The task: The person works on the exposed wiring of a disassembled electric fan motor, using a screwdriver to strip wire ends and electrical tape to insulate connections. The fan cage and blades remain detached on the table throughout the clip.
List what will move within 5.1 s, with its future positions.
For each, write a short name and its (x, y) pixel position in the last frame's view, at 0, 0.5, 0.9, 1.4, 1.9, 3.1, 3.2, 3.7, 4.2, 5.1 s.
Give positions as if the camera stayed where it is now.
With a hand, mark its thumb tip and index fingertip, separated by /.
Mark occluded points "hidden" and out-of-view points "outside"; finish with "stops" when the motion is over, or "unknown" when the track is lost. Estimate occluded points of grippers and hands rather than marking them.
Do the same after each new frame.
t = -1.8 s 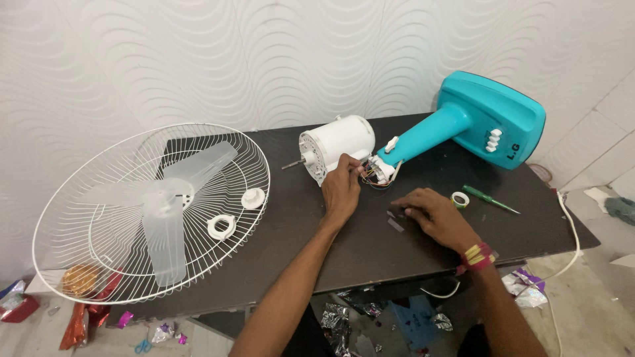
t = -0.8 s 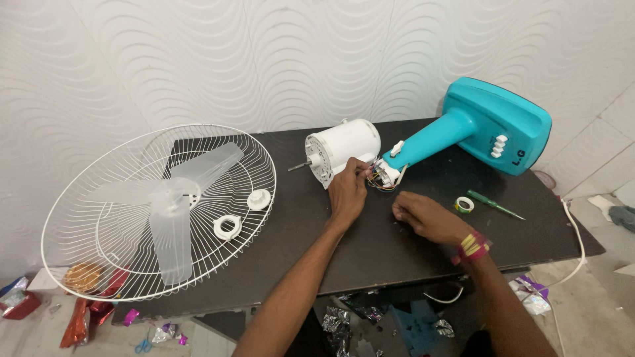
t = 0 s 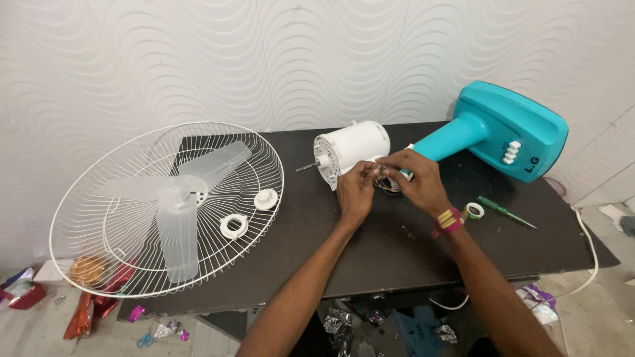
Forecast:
right hand: (385, 171)/(382, 159) (393, 171)/(415, 150) (387, 172)/(412, 149) (387, 170)/(407, 147) (386, 171)/(403, 151) (375, 178)/(379, 166) stops

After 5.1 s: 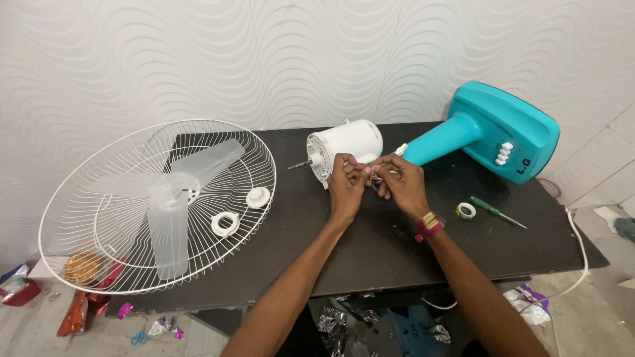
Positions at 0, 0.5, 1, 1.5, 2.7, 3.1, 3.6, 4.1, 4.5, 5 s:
left hand: (370, 167)/(357, 163) (367, 167)/(364, 165) (371, 167)/(359, 166) (372, 167)/(370, 166) stops
right hand: (377, 166)/(375, 166) (382, 164)/(385, 164) (378, 167)/(379, 169) (380, 164)/(376, 169) (379, 164)/(378, 167) (380, 169)/(382, 159) (376, 170)/(379, 166) (377, 171)/(376, 164) (383, 166)/(385, 154) (379, 169)/(376, 164)

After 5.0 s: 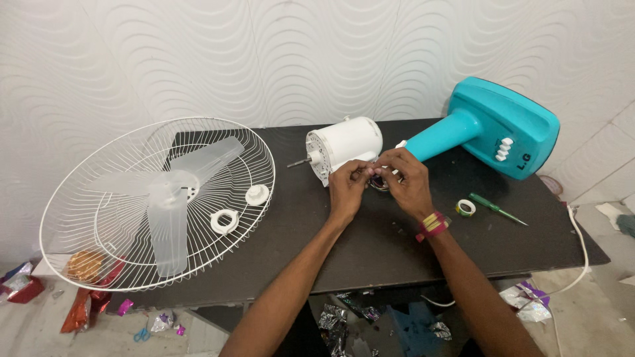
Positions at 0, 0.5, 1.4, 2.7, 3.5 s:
left hand: (372, 169)/(372, 166) (371, 171)/(375, 167) (369, 173)/(370, 169) (379, 181)/(372, 171) (374, 173)/(370, 166)

